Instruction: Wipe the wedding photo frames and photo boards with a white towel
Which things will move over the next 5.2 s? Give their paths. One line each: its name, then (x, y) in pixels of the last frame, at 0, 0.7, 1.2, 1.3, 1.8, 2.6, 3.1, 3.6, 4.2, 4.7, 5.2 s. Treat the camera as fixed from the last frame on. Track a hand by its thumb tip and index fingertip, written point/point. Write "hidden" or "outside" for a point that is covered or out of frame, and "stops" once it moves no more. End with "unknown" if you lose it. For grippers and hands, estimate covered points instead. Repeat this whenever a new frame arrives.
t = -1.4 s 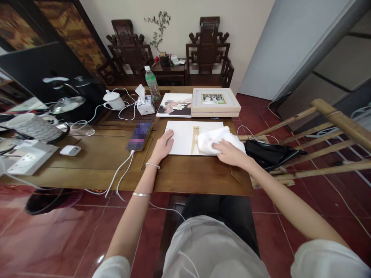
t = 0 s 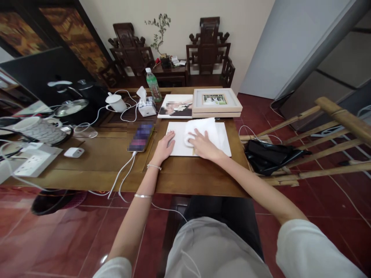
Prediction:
white towel: (202, 134) (201, 127) (201, 152) (202, 153) (198, 125) (198, 131) (183, 140) (194, 127) (196, 120) (228, 142) (221, 127)
left hand: (175, 140)/(177, 134) (175, 140)/(178, 133) (175, 140)/(178, 134) (175, 140)/(178, 134) (175, 140)/(178, 134) (175, 140)/(178, 134) (161, 132)/(169, 126) (175, 139)/(177, 134) stops
right hand: (200, 146)/(188, 144) (196, 136)/(187, 133) (195, 167)/(184, 166) (194, 168)/(184, 168) (189, 133)/(181, 129) (194, 139)/(186, 137) (180, 155)/(173, 156) (186, 134)/(182, 133) (188, 125)/(185, 126) (229, 152)/(222, 154) (221, 136)/(215, 136)

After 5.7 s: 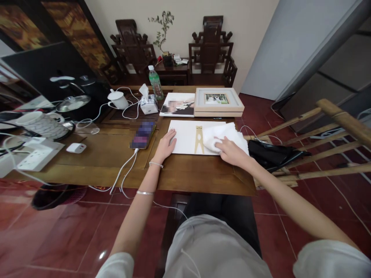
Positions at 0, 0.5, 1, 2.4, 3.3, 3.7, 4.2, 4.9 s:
white towel: (225, 140) (222, 135) (223, 135) (205, 148) (205, 149) (202, 130) (200, 142) (199, 126)
right hand: (224, 152)/(216, 153) (222, 145)/(214, 144) (221, 146)/(212, 145) (204, 162)/(192, 161) (197, 162)/(186, 159) (198, 140)/(188, 138) (192, 154)/(182, 150) (191, 134)/(184, 131)

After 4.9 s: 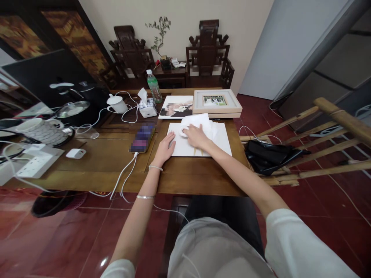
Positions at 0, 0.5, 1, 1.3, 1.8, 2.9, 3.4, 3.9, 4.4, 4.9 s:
white towel: (198, 128) (196, 152) (189, 131) (187, 144) (194, 126) (229, 150) (217, 124) (226, 150) (219, 127) (224, 149)
left hand: (175, 142)/(177, 135) (175, 142)/(177, 135) (170, 136)/(173, 129) (164, 135)/(174, 130) (176, 140)/(178, 135) stops
right hand: (190, 136)/(183, 134) (187, 164)/(180, 164) (181, 141)/(174, 138) (182, 158)/(176, 161) (185, 133)/(182, 133) (229, 160)/(222, 162) (216, 129)/(212, 131) (226, 163)/(217, 163) (217, 138)/(210, 135) (222, 165)/(211, 163)

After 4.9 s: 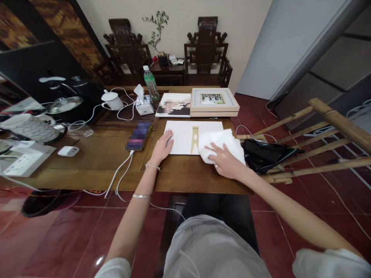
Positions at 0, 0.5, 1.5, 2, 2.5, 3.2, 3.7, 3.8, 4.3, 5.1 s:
white towel: (221, 148) (216, 128) (218, 137) (218, 133) (216, 141) (204, 150) (200, 125) (199, 125) (201, 151) (196, 144)
right hand: (219, 163)/(208, 161) (213, 138)/(207, 136) (218, 146)/(212, 147) (215, 146)/(208, 144) (220, 149)/(216, 152) (201, 166)/(189, 164) (197, 136)/(187, 133) (195, 136)/(186, 132) (193, 165)/(183, 164) (188, 157)/(180, 153)

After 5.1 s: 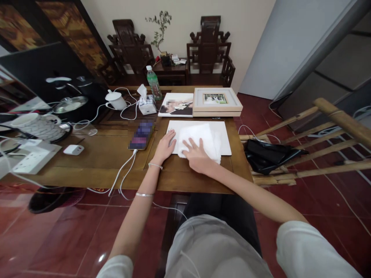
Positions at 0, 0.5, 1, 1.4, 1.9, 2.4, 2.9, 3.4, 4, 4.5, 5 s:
white towel: (199, 144) (197, 136) (188, 134) (192, 140) (182, 124) (219, 124) (226, 146) (219, 124) (223, 137) (218, 122) (225, 150)
left hand: (176, 140)/(178, 133) (176, 140)/(178, 133) (168, 132)/(172, 127) (173, 135)/(177, 131) (177, 139)/(179, 135) stops
right hand: (191, 157)/(182, 153) (193, 145)/(184, 144) (183, 152)/(174, 148) (196, 152)/(188, 154) (173, 128)/(169, 127) (218, 125)/(212, 125) (226, 157)/(219, 158) (217, 133)/(209, 131) (225, 149)/(217, 149) (218, 128)/(211, 127) (227, 163)/(220, 166)

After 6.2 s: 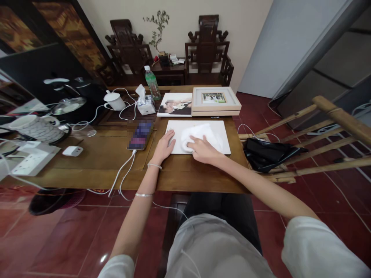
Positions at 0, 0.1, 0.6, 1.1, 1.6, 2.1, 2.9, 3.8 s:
white towel: (201, 139) (199, 130) (201, 142) (196, 132) (197, 145) (193, 132) (194, 139) (196, 137)
right hand: (197, 150)/(187, 148) (194, 140)/(186, 137) (196, 153)/(185, 151) (191, 142)/(182, 140) (192, 158)/(181, 156) (187, 142)/(179, 140) (188, 150)/(181, 150) (193, 146)/(187, 148)

